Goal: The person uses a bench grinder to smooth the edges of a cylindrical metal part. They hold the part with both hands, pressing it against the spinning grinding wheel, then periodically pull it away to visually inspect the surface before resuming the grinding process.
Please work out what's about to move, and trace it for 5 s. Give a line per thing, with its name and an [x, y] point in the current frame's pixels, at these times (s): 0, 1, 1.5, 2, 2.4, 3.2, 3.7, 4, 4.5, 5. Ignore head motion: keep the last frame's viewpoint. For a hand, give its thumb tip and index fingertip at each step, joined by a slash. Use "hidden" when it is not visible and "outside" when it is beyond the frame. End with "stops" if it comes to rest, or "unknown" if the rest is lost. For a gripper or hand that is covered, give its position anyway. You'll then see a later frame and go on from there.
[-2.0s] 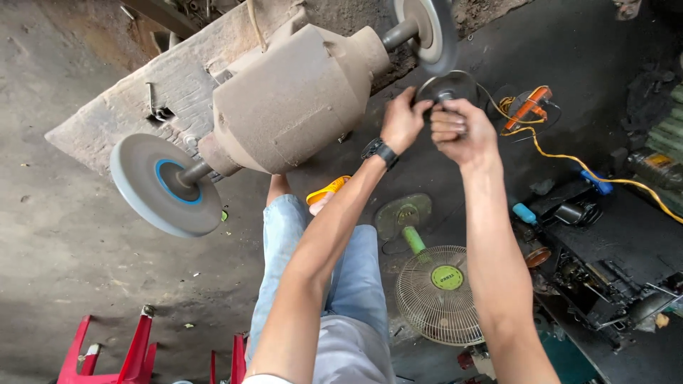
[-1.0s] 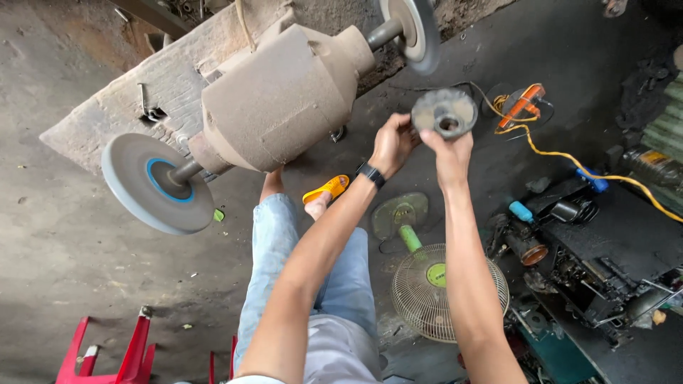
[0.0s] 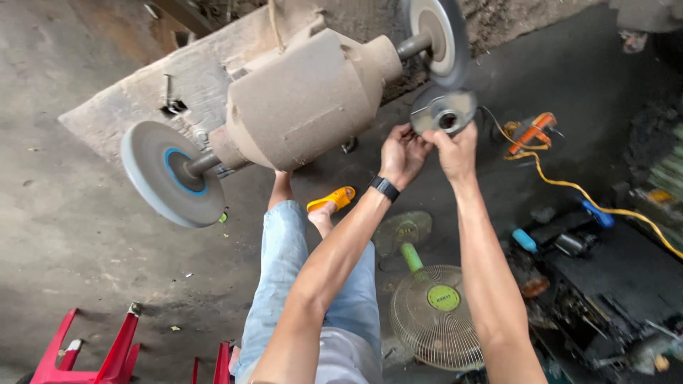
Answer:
round metal crankshaft half: [443, 112] [445, 102] [449, 145] [429, 82] [439, 126] [450, 111] [453, 104] [442, 110] [436, 75] [422, 119]
left hand: [412, 122]/[419, 121] [416, 106]/[421, 105] [427, 151]/[434, 148] [427, 85]/[419, 81] [420, 120]/[422, 112] [451, 143]/[438, 116] [456, 132]/[446, 102] [421, 107]/[421, 107] [420, 63]/[419, 70] [394, 103]/[390, 113]
right hand: [428, 126]/[436, 122] [417, 119]/[430, 106] [465, 154]/[460, 148] [468, 78]/[435, 77] [471, 127]/[450, 109] [451, 119]/[457, 109] [470, 101]/[461, 93] [483, 104]/[449, 92] [476, 59]/[448, 45] [438, 116]/[445, 116]

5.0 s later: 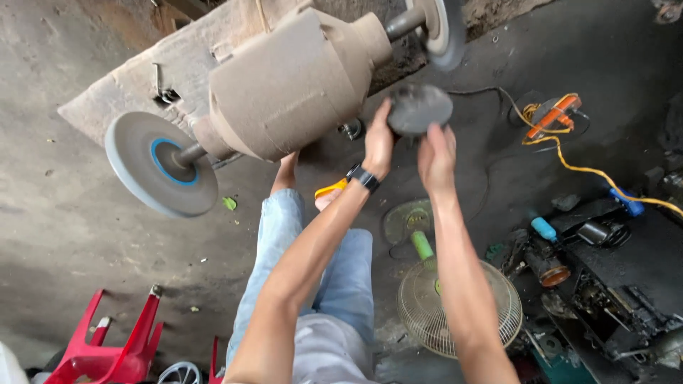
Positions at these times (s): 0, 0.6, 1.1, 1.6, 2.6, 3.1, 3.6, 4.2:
round metal crankshaft half: [419, 110] [429, 121] [446, 69] [427, 80] [426, 145] [437, 89] [423, 176] [426, 170]
left hand: [389, 95]/[388, 104] [404, 107]/[416, 115] [414, 62]/[427, 62] [399, 88]/[411, 87] [428, 158]/[417, 137] [441, 103]/[428, 88] [412, 195]/[415, 170] [415, 162]/[415, 144]
right hand: [433, 108]/[444, 106] [396, 138]/[420, 119] [410, 77]/[437, 62] [397, 92]/[422, 78] [460, 140]/[434, 130] [469, 85]/[442, 78] [431, 189]/[430, 171] [433, 174]/[434, 163]

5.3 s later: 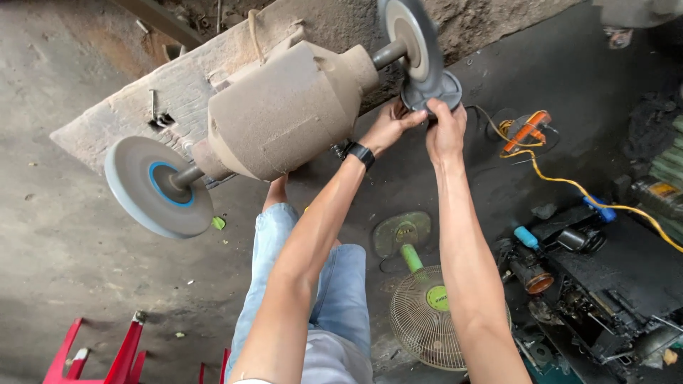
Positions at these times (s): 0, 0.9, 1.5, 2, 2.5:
round metal crankshaft half: [432, 94] [416, 194] [403, 219] [360, 234] [329, 214]
left hand: [432, 110]/[423, 89] [389, 214]/[392, 191] [380, 222]/[388, 215] [356, 231]/[362, 229] [329, 213]/[326, 214]
right hand: [425, 98]/[435, 87] [432, 199]/[425, 184] [406, 229]/[407, 222] [399, 228]/[383, 230] [334, 143]/[327, 144]

